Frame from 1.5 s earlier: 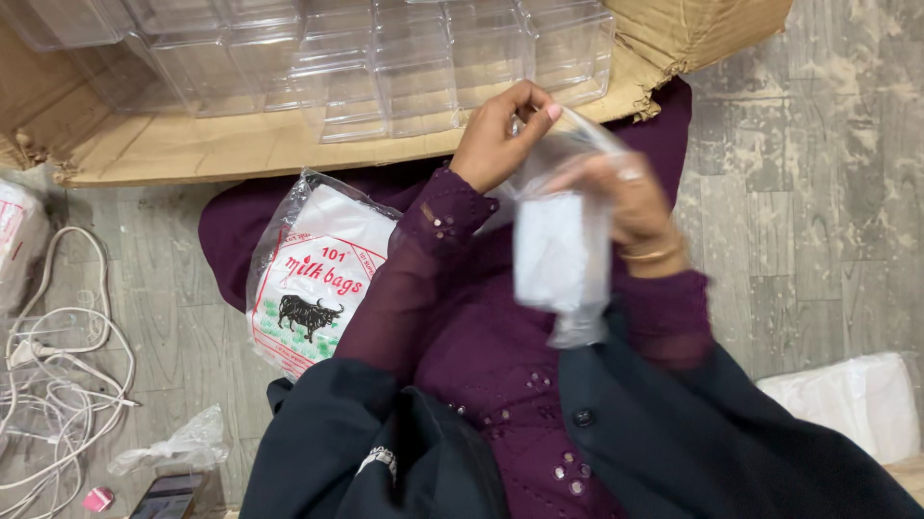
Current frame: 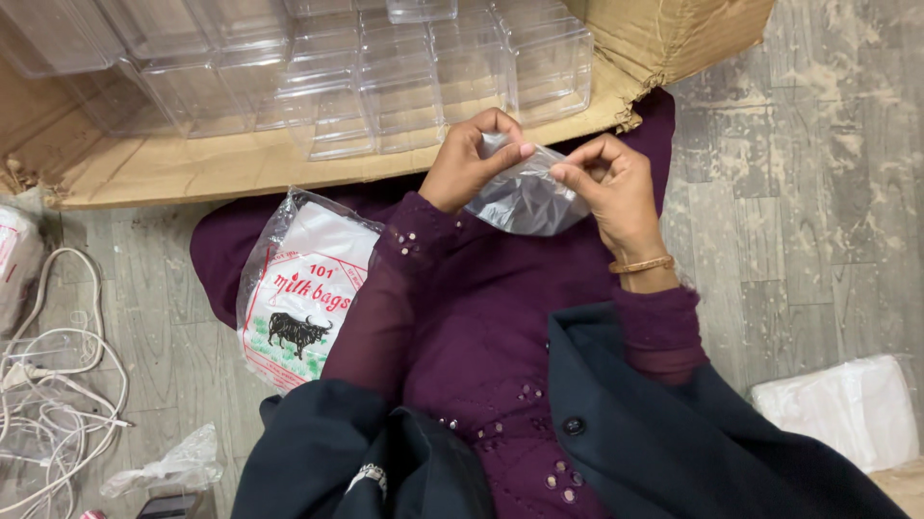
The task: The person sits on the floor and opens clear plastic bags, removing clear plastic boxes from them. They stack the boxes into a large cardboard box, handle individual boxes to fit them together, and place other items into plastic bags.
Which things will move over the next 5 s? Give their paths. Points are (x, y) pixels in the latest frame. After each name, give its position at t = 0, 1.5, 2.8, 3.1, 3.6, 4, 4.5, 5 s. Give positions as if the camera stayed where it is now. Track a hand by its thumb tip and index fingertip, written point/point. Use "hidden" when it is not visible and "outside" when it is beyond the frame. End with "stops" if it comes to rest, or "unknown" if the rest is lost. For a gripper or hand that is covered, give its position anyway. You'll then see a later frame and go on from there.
clear plastic bag: (527, 195) (562, 136) (551, 160) (555, 164) (558, 175) (616, 204) (719, 234) hidden
clear plastic bag: hidden hidden hidden hidden (509, 266) (515, 236) (548, 201) (568, 199)
left hand: (531, 152)/(523, 143) (511, 77)/(514, 74) (507, 118)/(510, 68) (509, 113)/(515, 68) (500, 123)/(505, 122) (543, 98)/(546, 98) (556, 116)/(564, 95) (558, 124)/(578, 121)
right hand: (557, 171)/(565, 162) (611, 66)/(604, 60) (608, 116)/(615, 97) (617, 111)/(621, 103) (594, 127)/(593, 125) (634, 124)/(602, 113) (738, 187)/(720, 204) (794, 130)/(778, 119)

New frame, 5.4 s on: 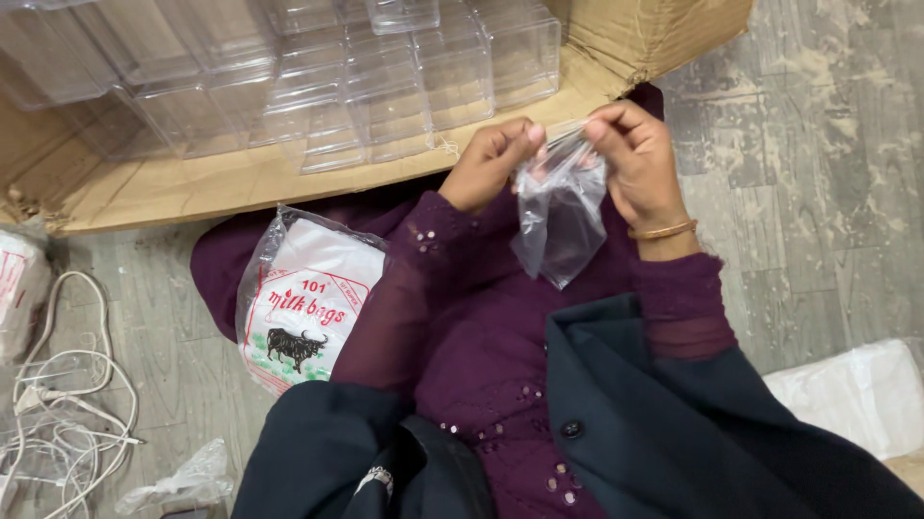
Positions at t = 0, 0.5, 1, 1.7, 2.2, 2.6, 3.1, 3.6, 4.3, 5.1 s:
clear plastic bag: (559, 209) (472, 161) (438, 164) (507, 194) (490, 243) (758, 158) hidden hidden hidden hidden
clear plastic box: (404, 16) (404, 16) (404, 16) (404, 16) (404, 16) (404, 16) (404, 16) (422, 0) (420, 1) (266, 48)
left hand: (540, 128)/(542, 157) (390, 115)/(378, 133) (367, 121)/(366, 94) (434, 143)/(447, 140) (483, 113)/(488, 114) (282, 118)/(249, 98) (283, 155)/(258, 125) (276, 167)/(242, 141) (281, 173)/(256, 142) (130, 116)/(87, 127)
right hand: (586, 132)/(582, 132) (498, 82)/(489, 84) (469, 111)/(437, 84) (527, 141)/(513, 134) (503, 194)/(478, 182) (813, 149)/(800, 148) (755, 40)/(786, 12) (466, 11)/outside outside (282, 135)/(264, 114)

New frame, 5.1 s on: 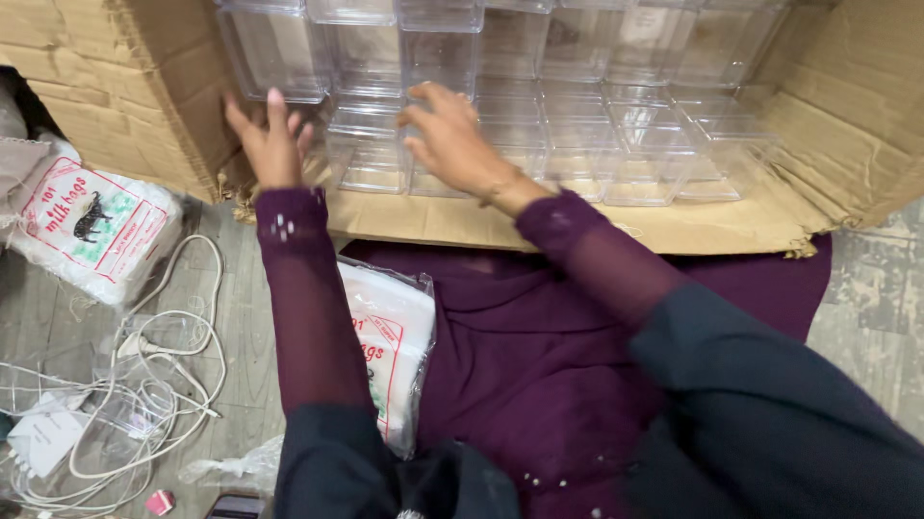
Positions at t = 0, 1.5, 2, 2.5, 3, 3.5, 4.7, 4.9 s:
row of clear plastic boxes: hidden outside (347, 60) (363, 170) (377, 159) stops
clear plastic box: hidden hidden hidden (373, 111) (377, 111) (395, 126) (485, 110) (524, 107)
clear plastic lid: hidden hidden hidden (475, 21) (472, 18) (571, 148) (517, 95) (548, 95)
left hand: (275, 92)/(229, 90) outside (268, 103)/(191, 72) (327, 194)/(252, 167) (369, 87)/(337, 113) (400, 120)/(342, 92) (489, 129)/(453, 67) (504, 120)/(456, 66)
right hand: (409, 144)/(400, 121) (497, 57)/(517, 2) (480, 149)/(490, 106) (476, 232)/(479, 185) (476, 12)/outside (576, 174)/(599, 110) (517, 133)/(540, 49) (568, 110)/(568, 56)

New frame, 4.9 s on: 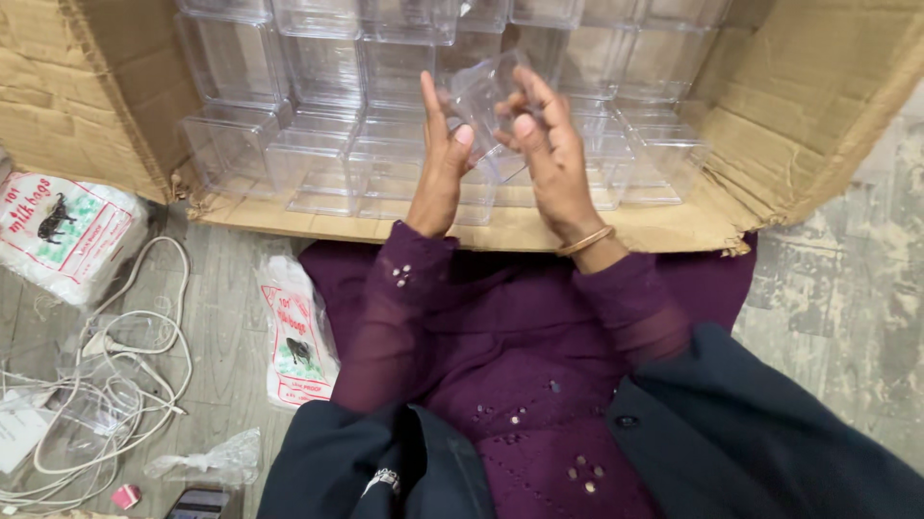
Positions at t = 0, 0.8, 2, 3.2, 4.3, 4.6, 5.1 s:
clear plastic box: (484, 118) (502, 185) (517, 191) (518, 203) hidden hidden hidden
clear plastic lid: (505, 108) (525, 179) (543, 190) hidden hidden hidden hidden
clear plastic box: hidden hidden hidden hidden (459, 84) (462, 98) (668, 193)
left hand: (462, 132)/(421, 77) (465, 143)/(515, 139) (491, 146)/(521, 151) (460, 269)/(477, 253) (397, 52)/outside (417, 65)/outside (591, 207)/(601, 148)
right hand: (521, 123)/(524, 72) (526, 219)/(552, 175) (523, 256)/(559, 133) (577, 219)/(586, 223) (456, 77)/(491, 51) (460, 100)/(490, 74) (695, 214)/(720, 164)

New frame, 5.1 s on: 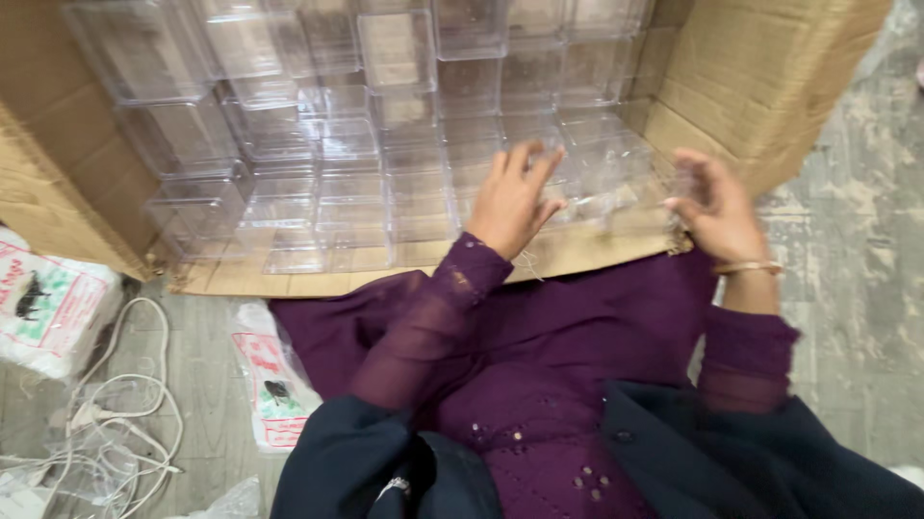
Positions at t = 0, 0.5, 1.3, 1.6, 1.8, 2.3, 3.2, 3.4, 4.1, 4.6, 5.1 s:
clear plastic box: hidden hidden (219, 220) (212, 242) (221, 244) (237, 247) (244, 252) (244, 252) (244, 252) (220, 253) (216, 244)
clear plastic box: hidden hidden (325, 125) (273, 246) (265, 280) (312, 278) (344, 287) (355, 294) (362, 290) (266, 267) (240, 251)
left hand: (561, 208)/(560, 150) (386, 132)/(355, 89) (231, 245)/(163, 199) (192, 263)/(138, 214) (209, 264)/(147, 221) (208, 263)/(157, 224) (344, 230)/(384, 206) (372, 222)/(419, 208) (386, 223)/(429, 215) (272, 243)/(213, 214) (281, 249)/(208, 225)
right hand: (665, 201)/(681, 149) (635, 152)/(654, 108) (391, 139)/(395, 109) (376, 230)/(361, 190) (373, 256)/(354, 220) (422, 236)/(408, 200) (445, 283)/(438, 180) (451, 305)/(424, 188) (449, 314)/(416, 202) (336, 293)/(311, 237) (409, 119)/(396, 54)

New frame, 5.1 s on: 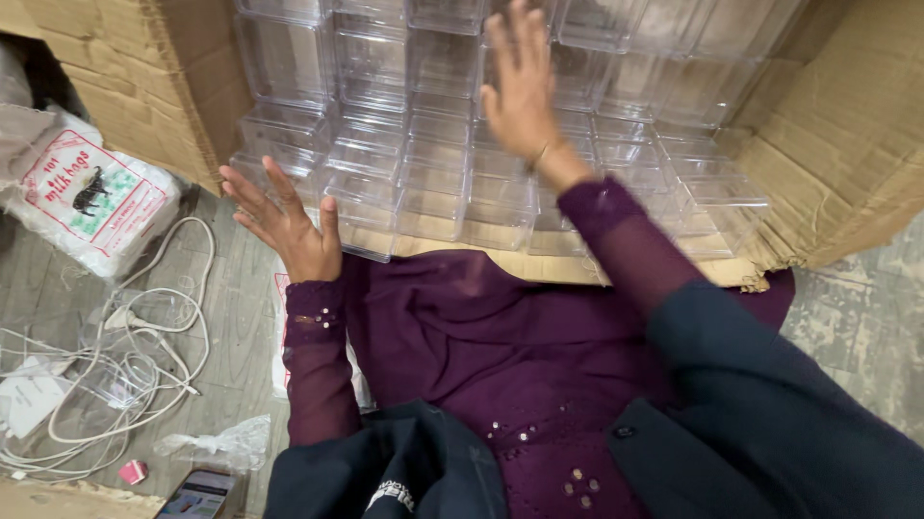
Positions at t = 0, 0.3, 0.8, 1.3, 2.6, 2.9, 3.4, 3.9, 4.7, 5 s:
clear plastic box: (277, 180) (275, 178) (271, 176) hidden (260, 153) stops
clear plastic box: (513, 79) (506, 98) (431, 220) (430, 186) stops
clear plastic box: hidden hidden hidden hidden (531, 165) (497, 208) (493, 200) (521, 200) (540, 218) (534, 222)
clear plastic lid: hidden hidden hidden hidden hidden (678, 156) (624, 152) (618, 200) (576, 185) (574, 218)
left hand: (333, 200)/(269, 161) (322, 204)/(267, 168) (314, 207)/(260, 169) (263, 75)/(246, 49) (482, 182)/(474, 156) (483, 234)/(485, 197) (506, 227)/(522, 180) (505, 155)/(518, 124) (507, 174)/(522, 159) (510, 177)/(546, 172)
right hand: (482, 100)/(489, 31) (506, 127)/(523, 82) (431, 249)/(448, 212) (405, 134)/(421, 134) (703, 140)/(710, 108) (731, 74)/(686, 91) (578, 137)/(584, 71) (640, 98)/(597, 131) (592, 198)/(590, 145) (568, 288)/(590, 176)

